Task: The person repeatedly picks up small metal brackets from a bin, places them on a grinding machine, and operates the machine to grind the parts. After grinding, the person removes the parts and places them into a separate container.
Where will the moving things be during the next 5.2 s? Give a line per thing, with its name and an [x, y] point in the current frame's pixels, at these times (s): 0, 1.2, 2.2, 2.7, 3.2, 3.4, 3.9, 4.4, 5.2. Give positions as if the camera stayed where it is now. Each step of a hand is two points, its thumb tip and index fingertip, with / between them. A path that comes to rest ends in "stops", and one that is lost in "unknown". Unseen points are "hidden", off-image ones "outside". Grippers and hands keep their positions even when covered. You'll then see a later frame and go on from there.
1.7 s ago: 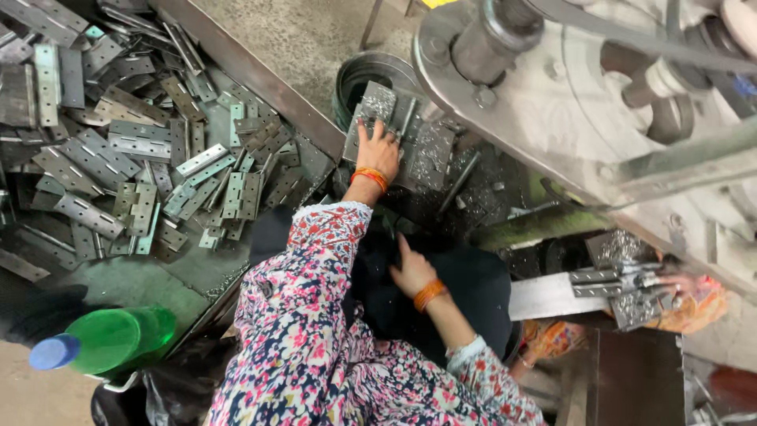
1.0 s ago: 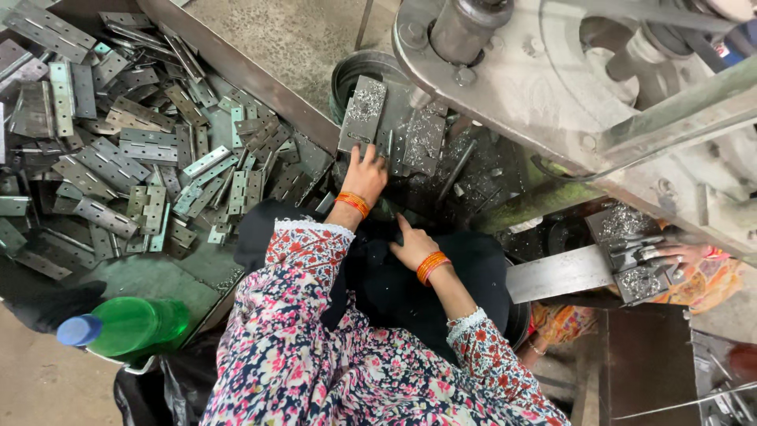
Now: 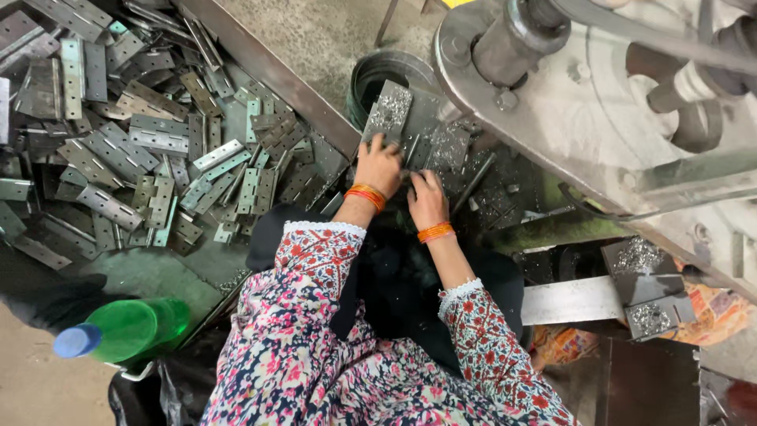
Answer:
steel butt hinge: [410, 153] [415, 128] [417, 117] stops
steel butt hinge: hidden hidden hidden hidden [261, 188] [261, 188] [254, 192] [246, 177] [408, 155]
bent metal lever with black grip: hidden [394, 238] [403, 231] [407, 227] [393, 231] [394, 229] stops
left hand: [399, 173]/[397, 160] [406, 155]/[405, 147] [408, 147]/[406, 137] [397, 151]/[385, 137] [250, 202]/[242, 189] [259, 203]/[236, 188] [262, 215]/[260, 210] [254, 177]/[243, 172] [397, 175]/[395, 172]
right hand: [410, 192]/[411, 175] [391, 279]/[407, 246] [400, 268]/[411, 232] [406, 265]/[417, 230] [396, 264]/[406, 229] [398, 263]/[408, 229] [398, 259]/[408, 226] [402, 261]/[412, 227] [396, 258]/[407, 222]

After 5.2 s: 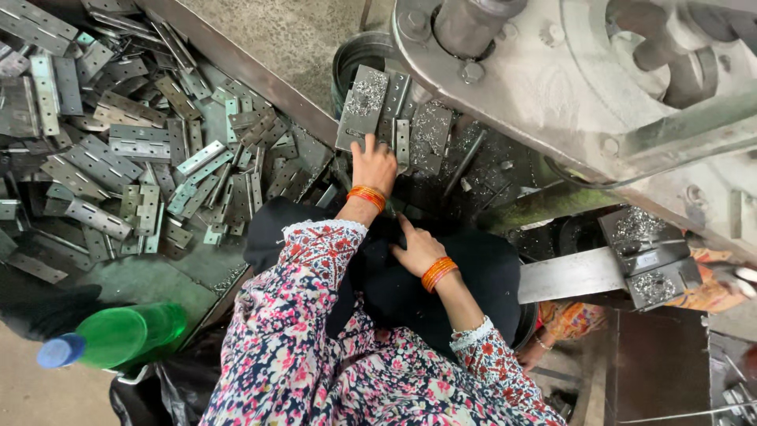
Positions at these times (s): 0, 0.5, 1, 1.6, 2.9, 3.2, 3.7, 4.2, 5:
steel butt hinge: [396, 142] [396, 127] [401, 111] [401, 105] [396, 120] [393, 154] [392, 163] [403, 153] [404, 130]
bent metal lever with black grip: [394, 217] [395, 215] [397, 216] [398, 216] [394, 217] [394, 218] [399, 217] [396, 209] [411, 216]
left hand: [387, 163]/[385, 160] [384, 153]/[384, 154] [390, 149]/[389, 145] [389, 138]/[388, 135] [389, 148]/[387, 138] [380, 184]/[378, 179] [384, 169]/[386, 155] [377, 144]/[368, 123] [395, 149]/[394, 142]
right hand: [392, 248]/[401, 210] [399, 251]/[408, 213] [400, 258]/[410, 218] [398, 255]/[408, 219] [395, 249]/[405, 213] [395, 252]/[406, 216] [404, 233]/[415, 203] [429, 174]/[431, 160] [407, 253]/[422, 213]

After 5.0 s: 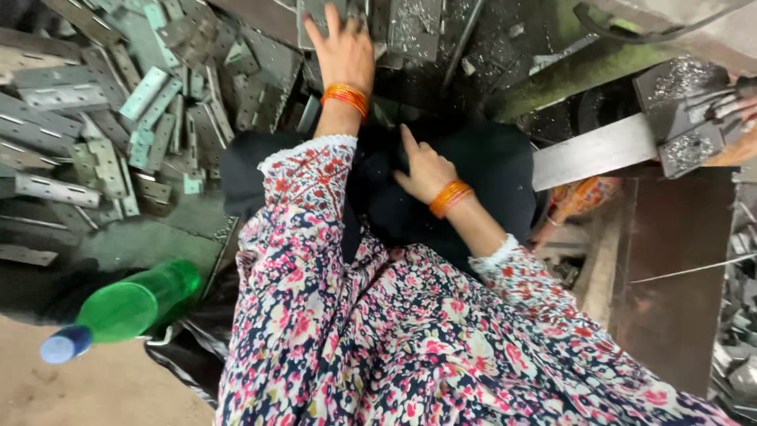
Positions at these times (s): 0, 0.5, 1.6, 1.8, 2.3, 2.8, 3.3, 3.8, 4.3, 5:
steel butt hinge: [370, 18] [364, 11] outside outside outside outside stops
steel butt hinge: hidden hidden hidden hidden hidden hidden hidden [195, 145] [185, 128] [356, 40]
bent metal lever with black grip: [395, 131] [382, 148] [377, 152] [382, 141] [386, 147] [380, 150] [381, 145] [361, 145] [370, 143] [377, 149]
left hand: [363, 48]/[361, 38] [367, 58]/[358, 42] [354, 49]/[354, 32] [353, 39]/[351, 28] [361, 44]/[358, 31] [364, 39]/[360, 18] [299, 56]/[277, 27] [231, 174]/[215, 159] [190, 139]/[180, 137] [360, 91]/[365, 70]
right hand: [398, 175]/[408, 125] [386, 195]/[401, 154] [375, 192]/[387, 150] [387, 181]/[395, 139] [389, 187]/[398, 145] [385, 196]/[393, 156] [391, 186]/[400, 145] [375, 184]/[382, 140] [379, 183]/[386, 141] [379, 179]/[386, 136]

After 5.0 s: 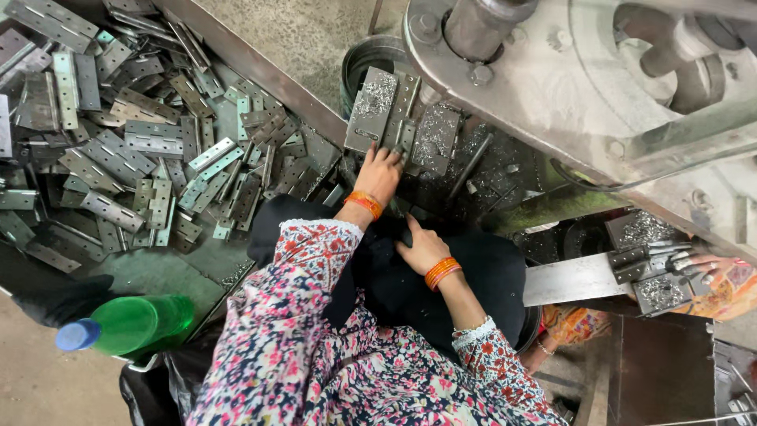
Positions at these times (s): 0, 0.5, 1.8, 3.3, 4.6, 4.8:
steel butt hinge: [400, 137] [404, 123] [407, 117] [406, 111] [410, 152] [401, 142]
left hand: [395, 173]/[402, 159] [397, 154]/[400, 146] [394, 146]/[396, 136] [397, 142]/[398, 127] [371, 150]/[372, 120] [395, 164]/[393, 148]
right hand: [398, 244]/[410, 211] [390, 265]/[405, 230] [390, 264]/[404, 229] [400, 247]/[412, 215] [422, 168]/[427, 154] [409, 178]/[408, 159]

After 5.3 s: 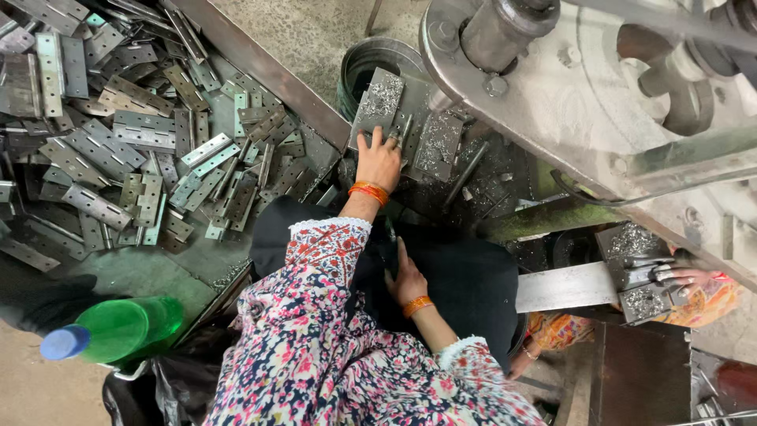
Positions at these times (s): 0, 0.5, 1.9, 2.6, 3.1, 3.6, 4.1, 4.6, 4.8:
steel butt hinge: [405, 133] [412, 117] [412, 97] [414, 99] [414, 99] [414, 99] [414, 99] hidden hidden
steel butt hinge: hidden hidden hidden [259, 161] [264, 132] [399, 142] [405, 127] stops
bent metal lever with black grip: [393, 232] [398, 227] [400, 229] [383, 216] [394, 217] [399, 222] [395, 230] [394, 223] [392, 233]
left hand: [396, 157]/[397, 146] [400, 142]/[400, 135] [409, 132]/[401, 115] [266, 189]/[257, 168] [268, 138]/[242, 120] [393, 179]/[399, 164] [392, 158]/[389, 152] [394, 160]/[390, 153] [396, 162]/[392, 157]
right hand: [385, 272]/[402, 235] [391, 266]/[406, 229] [395, 261]/[409, 223] [390, 250]/[397, 219] [394, 250]/[402, 220] [395, 250]/[403, 220] [387, 269]/[405, 231] [393, 258]/[407, 222] [382, 267]/[398, 233]

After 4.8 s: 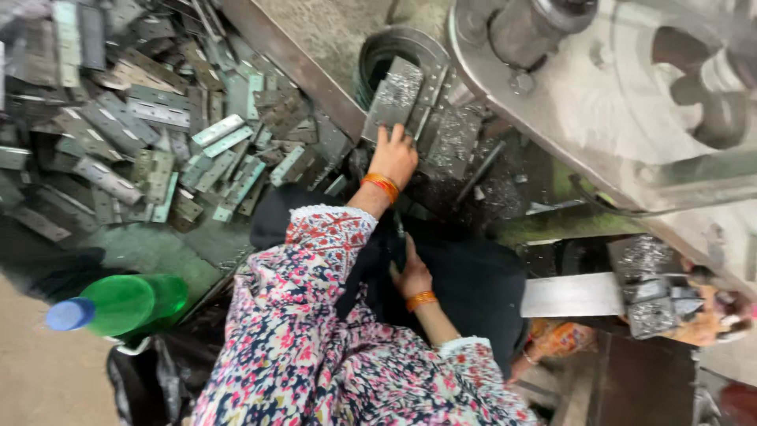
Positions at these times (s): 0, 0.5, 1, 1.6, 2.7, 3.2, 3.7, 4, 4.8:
steel butt hinge: [422, 125] [426, 111] [426, 106] [425, 102] [408, 144] [430, 164] [413, 135] [413, 128] [418, 116]
bent metal lever with black grip: [400, 228] [399, 228] [404, 221] [399, 222] [404, 216] [399, 213] [402, 215] [403, 216] [392, 227]
left hand: [410, 157]/[406, 152] [411, 142]/[409, 138] [412, 130]/[412, 123] [418, 135]/[414, 120] [394, 173]/[394, 163] [408, 157]/[411, 146] [405, 166]/[401, 149] [402, 154]/[399, 149] [404, 143]/[403, 137]
right hand: [387, 261]/[406, 229] [391, 263]/[408, 228] [396, 258]/[412, 224] [394, 258]/[409, 223] [397, 243]/[413, 211] [443, 180]/[455, 164] [415, 175]/[417, 156] [397, 249]/[415, 215] [383, 268]/[403, 234]

